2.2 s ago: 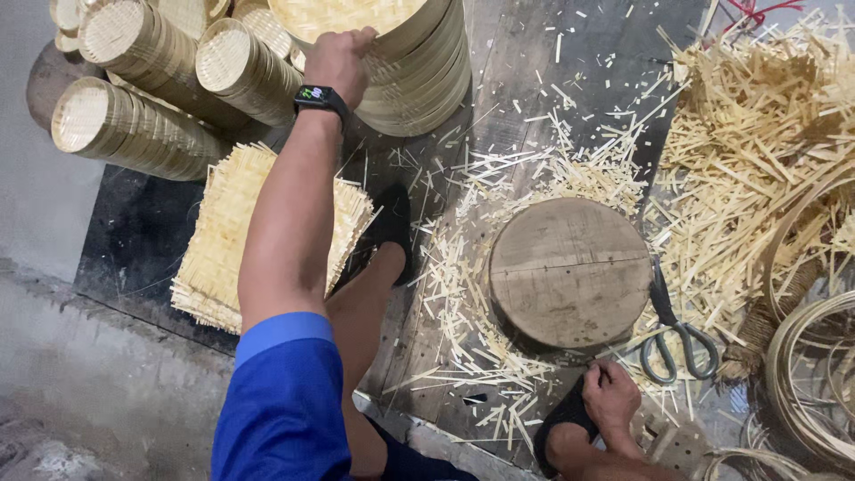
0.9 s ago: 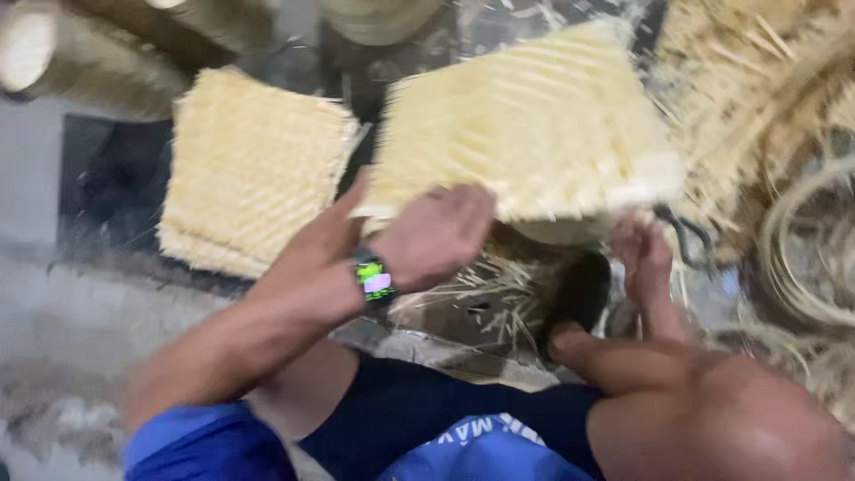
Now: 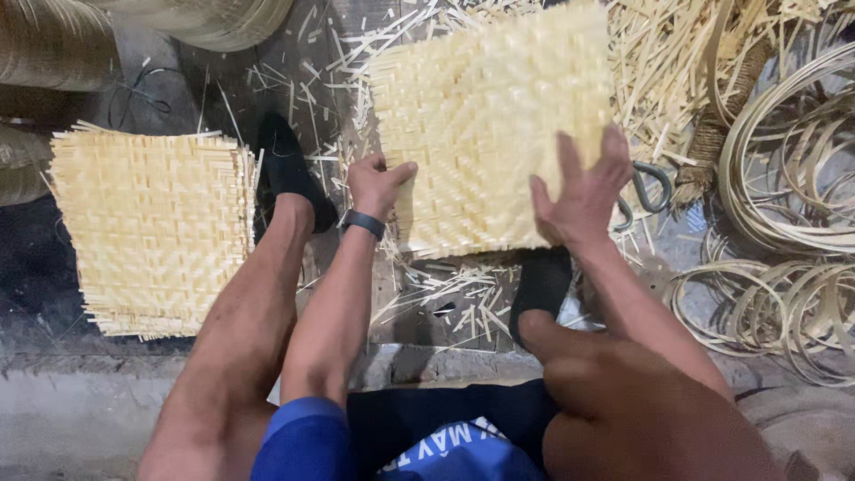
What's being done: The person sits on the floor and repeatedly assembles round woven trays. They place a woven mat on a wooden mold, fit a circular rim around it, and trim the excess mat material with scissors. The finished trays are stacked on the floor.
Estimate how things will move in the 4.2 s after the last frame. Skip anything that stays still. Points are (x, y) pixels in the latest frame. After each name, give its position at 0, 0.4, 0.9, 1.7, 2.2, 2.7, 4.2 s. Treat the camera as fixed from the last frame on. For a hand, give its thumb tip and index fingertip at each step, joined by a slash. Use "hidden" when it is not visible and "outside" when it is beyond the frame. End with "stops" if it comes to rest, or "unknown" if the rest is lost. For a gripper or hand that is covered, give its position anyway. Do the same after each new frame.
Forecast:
square woven bamboo mat: (492, 131) (500, 146) (561, 167) (485, 144) (477, 143) (497, 173) (497, 173)
circular bamboo rim: hidden hidden hidden outside outside (735, 87) (485, 95)
left hand: (412, 169)/(401, 166) (416, 169)/(406, 162) (524, 245)/(526, 235) (411, 170)/(391, 182) (405, 170)/(370, 142) (591, 248)/(593, 179) (309, 121)/(337, 153)
right hand: (549, 178)/(577, 136) (514, 207)/(502, 160) (507, 217)/(499, 167) (699, 185)/(737, 157) outside/(848, 214) outside (659, 126)/(670, 71)

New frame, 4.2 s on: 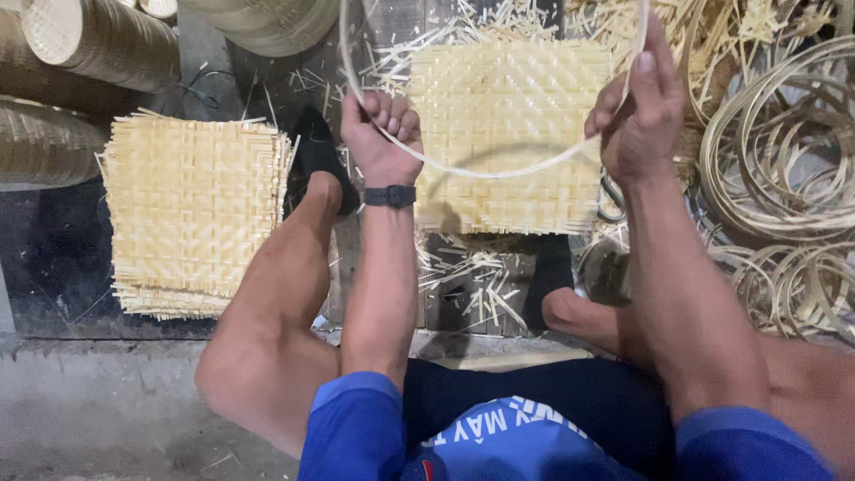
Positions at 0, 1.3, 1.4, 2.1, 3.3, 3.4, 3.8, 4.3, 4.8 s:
square woven bamboo mat: (508, 136) (508, 136) (508, 136) (508, 136) (508, 100) (510, 101) (509, 124) (507, 118) (500, 121)
circular bamboo rim: (494, 47) (494, 136) (498, 136) (492, 144) (496, 131) (498, 131) (500, 142) (509, 140) (506, 134)
left hand: (343, 83)/(368, 108) (415, 154)/(407, 149) (418, 154)/(411, 149) (417, 156)/(405, 144) (494, 41)/(484, 58) (495, 37)/(487, 52) (500, 37)/(487, 58) (435, 64)/(429, 66) (429, 69)/(430, 105)
right hand: (640, 59)/(644, 20) (574, 136)/(583, 129) (574, 135)/(583, 128) (563, 143)/(574, 132) (521, 30)/(526, 43) (544, 36)/(547, 40) (570, 52)/(559, 82) (465, 39)/(480, 45) (449, 35)/(482, 53)

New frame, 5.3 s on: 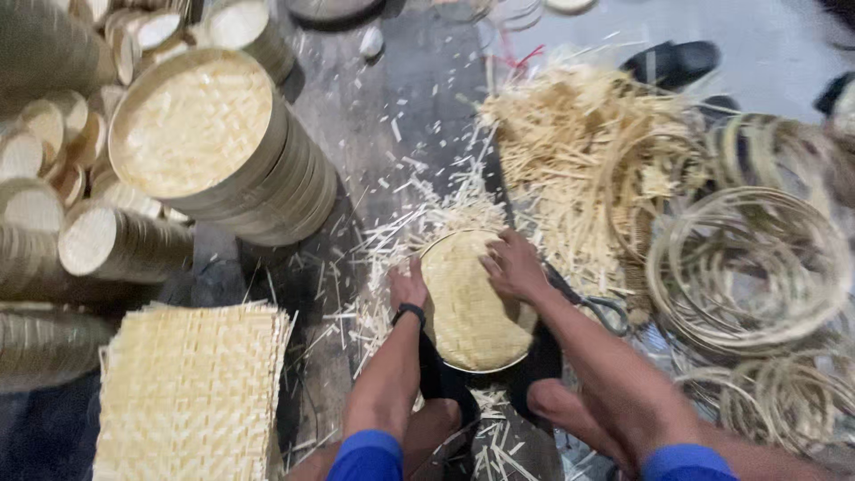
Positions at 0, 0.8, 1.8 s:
square woven bamboo mat: (474, 301) (458, 283) (476, 298)
circular bamboo rim: (477, 301) (457, 284) hidden
left hand: (419, 263)/(401, 272) (392, 275)/(390, 279) (445, 299)/(409, 292)
right hand: (485, 258)/(492, 245) (520, 261)/(527, 270) (506, 290)/(520, 259)

